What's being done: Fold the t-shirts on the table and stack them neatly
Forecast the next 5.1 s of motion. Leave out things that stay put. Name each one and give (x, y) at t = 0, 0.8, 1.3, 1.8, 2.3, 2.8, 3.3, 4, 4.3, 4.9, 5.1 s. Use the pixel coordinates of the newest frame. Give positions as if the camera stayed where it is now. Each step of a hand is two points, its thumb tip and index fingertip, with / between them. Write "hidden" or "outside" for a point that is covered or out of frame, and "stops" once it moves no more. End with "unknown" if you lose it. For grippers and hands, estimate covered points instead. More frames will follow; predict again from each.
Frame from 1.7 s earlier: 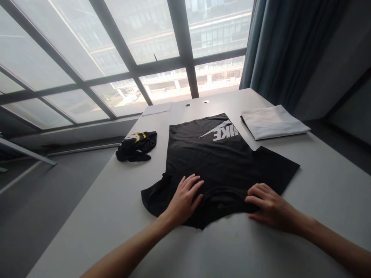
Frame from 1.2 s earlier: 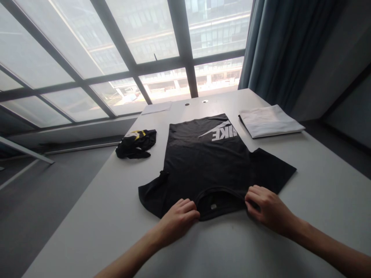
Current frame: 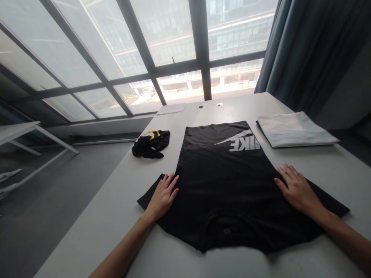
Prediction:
left hand: (178, 190)/(179, 178) (197, 166)/(196, 157) (207, 142)/(207, 137) (201, 128)/(203, 127) (197, 129)/(203, 128) (200, 132)/(204, 131) (196, 136)/(199, 134) (189, 136)/(193, 134) (178, 136)/(179, 131) (220, 171)/(223, 168) (202, 179)/(204, 171)
right hand: (276, 180)/(278, 168) (246, 179)/(243, 166) (244, 124)/(235, 126) (231, 121)/(223, 125) (220, 129)/(212, 135) (234, 129)/(228, 130) (241, 125)/(234, 126) (219, 127)/(212, 131) (247, 124)/(241, 123) (245, 172)/(243, 160) (250, 178)/(250, 165)

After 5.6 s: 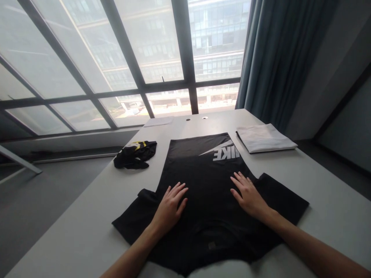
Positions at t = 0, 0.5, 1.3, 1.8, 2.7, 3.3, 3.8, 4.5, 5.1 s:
left hand: (188, 200)/(191, 189) (181, 202)/(185, 189) (187, 204)/(189, 188) (187, 205)/(191, 190) (185, 202)/(189, 189) (188, 205)/(193, 190) (185, 199)/(187, 184) (201, 231)/(208, 206) (206, 265)/(221, 238)
right hand: (231, 189)/(229, 177) (239, 191)/(233, 174) (233, 190)/(227, 177) (238, 189)/(231, 175) (233, 187)/(227, 177) (230, 190)/(225, 179) (231, 193)/(226, 180) (224, 213)/(213, 197) (228, 204)/(217, 192)

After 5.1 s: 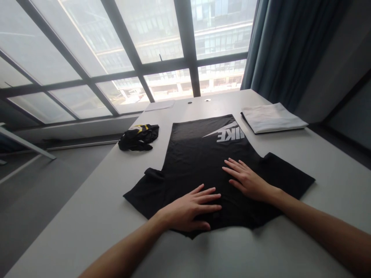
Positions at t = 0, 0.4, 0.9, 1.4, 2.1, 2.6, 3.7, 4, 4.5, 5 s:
left hand: (210, 230)/(224, 208) (206, 211)/(218, 193) (192, 178)/(195, 165) (192, 179)/(192, 165) (172, 170)/(172, 161) (140, 189)/(132, 189) (139, 175)/(134, 182) (182, 184)/(178, 182) (168, 170)/(172, 163) (165, 170)/(168, 164)
right hand: (231, 180)/(221, 170) (230, 181)/(221, 168) (231, 176)/(226, 161) (231, 174)/(226, 161) (231, 178)/(226, 166) (232, 178)/(227, 166) (171, 198)/(164, 197) (178, 161)/(176, 163) (179, 173)/(178, 162) (182, 175)/(176, 163)

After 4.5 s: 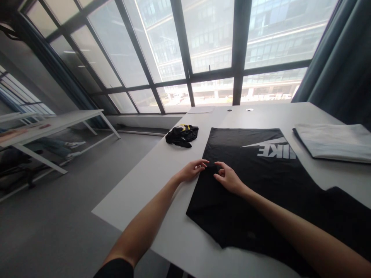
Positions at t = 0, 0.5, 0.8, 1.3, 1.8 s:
left hand: (205, 169)/(209, 163) (202, 168)/(204, 164) (201, 168)/(204, 165) (203, 166)/(201, 169) (208, 174)/(213, 167)
right hand: (215, 175)/(214, 164) (217, 178)/(213, 164) (217, 176)/(211, 171) (210, 202)/(212, 205) (213, 182)/(209, 170)

